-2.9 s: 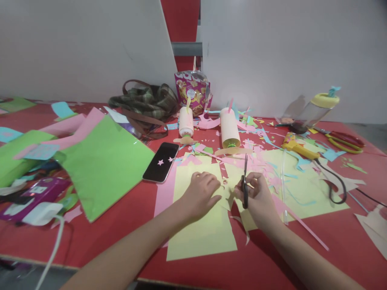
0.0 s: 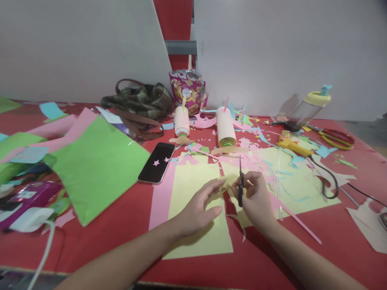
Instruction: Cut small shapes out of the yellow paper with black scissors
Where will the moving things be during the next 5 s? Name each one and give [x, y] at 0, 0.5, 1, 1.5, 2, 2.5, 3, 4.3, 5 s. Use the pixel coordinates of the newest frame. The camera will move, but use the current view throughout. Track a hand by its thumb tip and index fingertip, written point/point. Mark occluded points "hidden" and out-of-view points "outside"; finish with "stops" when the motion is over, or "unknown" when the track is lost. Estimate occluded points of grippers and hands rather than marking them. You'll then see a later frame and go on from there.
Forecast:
black scissors: [241, 184] [239, 184] [239, 183] [241, 182] [242, 182] [237, 188] [229, 194] [220, 201] [220, 201]
yellow paper strip: [228, 182] [229, 182] [229, 183] [229, 182] [227, 182] [220, 190] [209, 174] stops
left hand: [221, 208]/[225, 182] [223, 212]/[228, 184] [223, 213]/[228, 185] [223, 213]/[227, 185] [218, 201]/[220, 185] [225, 197]/[226, 208] [209, 182]/[210, 196] [211, 184]/[211, 198] [209, 182]/[205, 196]
right hand: [234, 190]/[245, 182] [234, 189]/[243, 182] [234, 190]/[243, 182] [232, 189]/[245, 181] [232, 189]/[245, 181] [227, 197]/[240, 185] [225, 200]/[232, 194] [224, 209]/[223, 206] [221, 209]/[223, 204]

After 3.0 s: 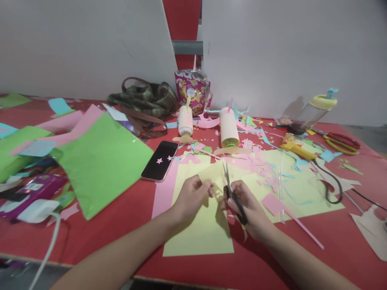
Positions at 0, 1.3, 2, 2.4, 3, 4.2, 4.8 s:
black scissors: [231, 194] [223, 201] [223, 201] [221, 202] [221, 205] [228, 209] [228, 215]
yellow paper strip: [212, 174] [212, 175] [213, 174] [215, 175] [212, 180] [208, 196] [207, 210]
left hand: [212, 181]/[212, 195] [213, 183]/[213, 197] [212, 181]/[207, 195] [209, 183]/[204, 191] [206, 187]/[199, 196] [204, 199]/[197, 207] [199, 207]/[192, 213]
right hand: [228, 200]/[234, 194] [226, 209]/[225, 206] [224, 209]/[225, 204] [221, 212]/[225, 206] [218, 216]/[227, 210] [230, 223]/[237, 212] [231, 228]/[238, 215]

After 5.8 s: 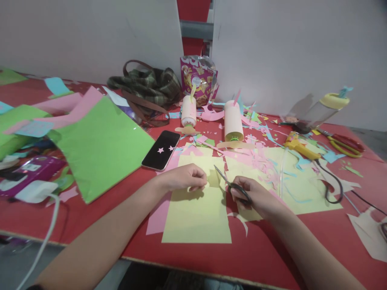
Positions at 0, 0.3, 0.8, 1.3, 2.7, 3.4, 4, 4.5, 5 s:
black scissors: [231, 185] [235, 176] [239, 179] [237, 183] [230, 185] [234, 178] [237, 179] [237, 183] [235, 188]
yellow paper strip: [215, 174] [220, 164] [220, 164] [220, 164] hidden hidden hidden hidden hidden
small yellow paper cutout: [206, 183] [209, 177] [220, 184] [226, 193] [212, 177] [219, 155] [222, 149] [225, 154] [228, 166]
left hand: [207, 185]/[199, 191] [210, 178]/[206, 185] [218, 183]/[217, 192] [221, 194]/[221, 206] [213, 177]/[209, 184] [218, 156]/[214, 164] [221, 149]/[217, 156] [224, 156]/[221, 163] [227, 164]/[225, 172]
right hand: [229, 189]/[239, 193] [237, 176]/[237, 183] [231, 192]/[239, 182] [228, 198]/[239, 183] [243, 192]/[231, 191] [243, 188]/[234, 183] [242, 189]/[238, 182] [255, 208]/[234, 180] [251, 221]/[228, 181]

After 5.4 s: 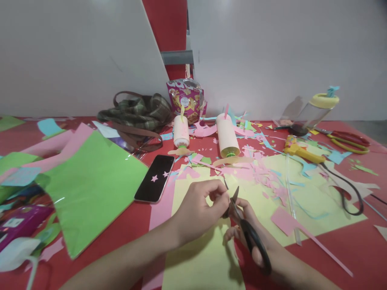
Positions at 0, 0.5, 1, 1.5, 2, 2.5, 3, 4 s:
right hand: [260, 256]/[231, 209] [256, 252]/[234, 209] [240, 248]/[235, 211] [237, 248]/[233, 213] [232, 243]/[233, 212] [235, 245]/[235, 213] [237, 248]/[236, 214] [257, 253]/[233, 215]

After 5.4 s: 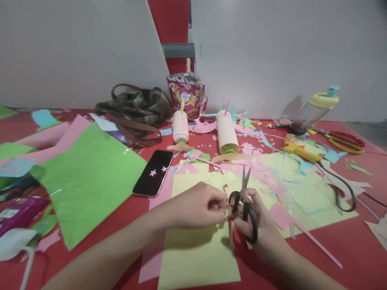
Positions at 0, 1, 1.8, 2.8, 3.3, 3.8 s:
black scissors: [243, 203] [240, 205] [239, 202] [236, 209] stops
small yellow paper cutout: [229, 209] [233, 214] [229, 192] [228, 189] stops
left hand: [220, 212]/[218, 221] [226, 217]/[224, 226] [226, 195]/[226, 203] [225, 190]/[223, 200] stops
right hand: [237, 222]/[245, 203] [229, 224]/[243, 205] [239, 218]/[242, 203] [247, 232]/[234, 211] [245, 228]/[232, 211] [245, 226]/[232, 213]

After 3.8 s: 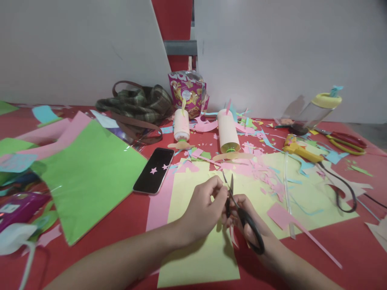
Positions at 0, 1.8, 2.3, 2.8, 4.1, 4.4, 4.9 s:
black scissors: [236, 208] [238, 209] [236, 208] [236, 207] [235, 207] [245, 200] [243, 204]
small yellow paper cutout: [229, 188] [229, 188] [228, 187] [227, 186] [224, 189] [230, 213] [233, 215]
left hand: [228, 188]/[222, 200] [229, 189]/[224, 200] [228, 188]/[224, 200] [225, 187]/[221, 197] [220, 190]/[215, 197] [224, 214]/[220, 221] [225, 220]/[222, 228]
right hand: [246, 225]/[232, 212] [246, 224]/[232, 212] [245, 222]/[233, 213] [246, 222]/[233, 214] [235, 217]/[241, 208] [239, 213]/[249, 199] [232, 220]/[246, 201]

